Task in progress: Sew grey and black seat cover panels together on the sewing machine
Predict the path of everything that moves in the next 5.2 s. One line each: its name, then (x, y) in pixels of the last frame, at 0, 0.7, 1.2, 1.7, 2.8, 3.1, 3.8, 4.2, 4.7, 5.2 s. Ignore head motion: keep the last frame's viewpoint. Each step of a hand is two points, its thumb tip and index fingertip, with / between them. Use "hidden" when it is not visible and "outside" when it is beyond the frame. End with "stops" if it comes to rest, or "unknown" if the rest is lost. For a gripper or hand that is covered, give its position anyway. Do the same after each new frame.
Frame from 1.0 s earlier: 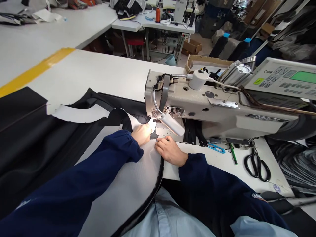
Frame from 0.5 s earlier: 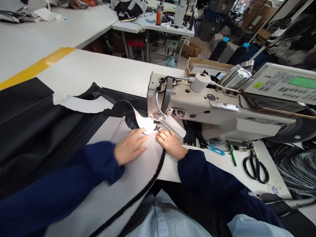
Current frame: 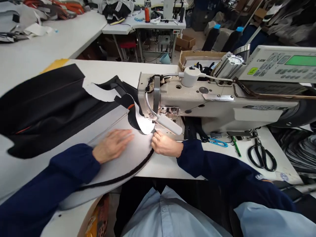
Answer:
black and grey seat cover with orange stripe: (79, 125) (86, 119) (82, 118) (82, 103) (74, 144) (73, 143) (83, 131) (85, 129) (83, 130) (82, 130)
left hand: (124, 141)/(134, 136) (146, 132)/(150, 132) (135, 129)/(137, 124) (129, 133)/(116, 136) (151, 162)/(152, 164) (146, 148)/(146, 143) (142, 140)/(144, 137) (147, 125)/(150, 128) (148, 129)/(151, 133) (149, 125)/(151, 130)

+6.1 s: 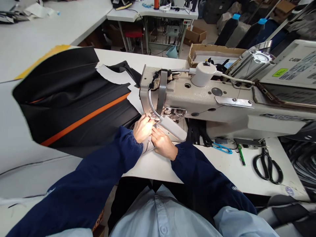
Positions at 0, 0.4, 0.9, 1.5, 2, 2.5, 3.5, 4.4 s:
black and grey seat cover with orange stripe: (80, 122) (81, 121) (81, 122) (80, 121) (82, 117) (83, 119) (84, 118) (90, 113)
right hand: (157, 143)/(149, 138) (154, 144)/(148, 141) (171, 128)/(167, 127) (168, 128)/(168, 122) (147, 162)/(147, 157) (145, 148)/(142, 141) (146, 140)/(145, 138) (149, 140)/(146, 134)

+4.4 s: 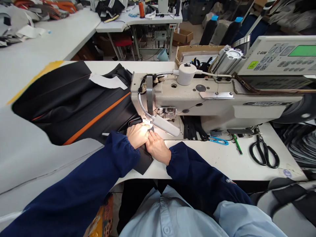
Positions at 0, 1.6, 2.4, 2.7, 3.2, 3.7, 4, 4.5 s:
black and grey seat cover with orange stripe: (89, 122) (71, 137) (76, 134) (79, 140) (82, 142) (81, 138) (82, 137) (83, 126)
left hand: (146, 131)/(148, 131) (72, 183)/(86, 171) (142, 142)/(142, 143) (147, 141)/(148, 135) (149, 139)/(151, 134) (149, 135)/(151, 134) (148, 133)/(151, 132) (146, 132)/(149, 133)

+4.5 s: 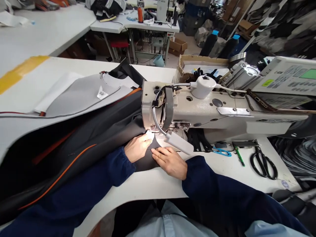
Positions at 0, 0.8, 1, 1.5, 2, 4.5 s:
black and grey seat cover with orange stripe: (74, 138) (75, 140) (74, 140) (75, 141) (73, 139) (69, 133)
left hand: (148, 143)/(151, 144) (150, 144)/(151, 145) (150, 142)/(152, 144) (150, 140)/(151, 141) (151, 143)/(152, 143) (105, 170)/(111, 154)
right hand: (160, 160)/(153, 154) (141, 164)/(136, 157) unknown

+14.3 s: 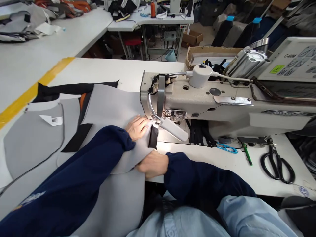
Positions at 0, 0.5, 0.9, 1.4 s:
black and grey seat cover with orange stripe: (67, 128) (79, 118) (76, 120) (72, 125)
grey panel with black tabs: (115, 125) (114, 123) (110, 131) (113, 121)
left hand: (147, 124)/(150, 120) (145, 137)/(149, 142) (150, 138)/(157, 136) (154, 128)/(155, 127)
right hand: (147, 170)/(143, 170) (148, 174)/(139, 170) (137, 168)/(132, 166) (144, 157)/(137, 153)

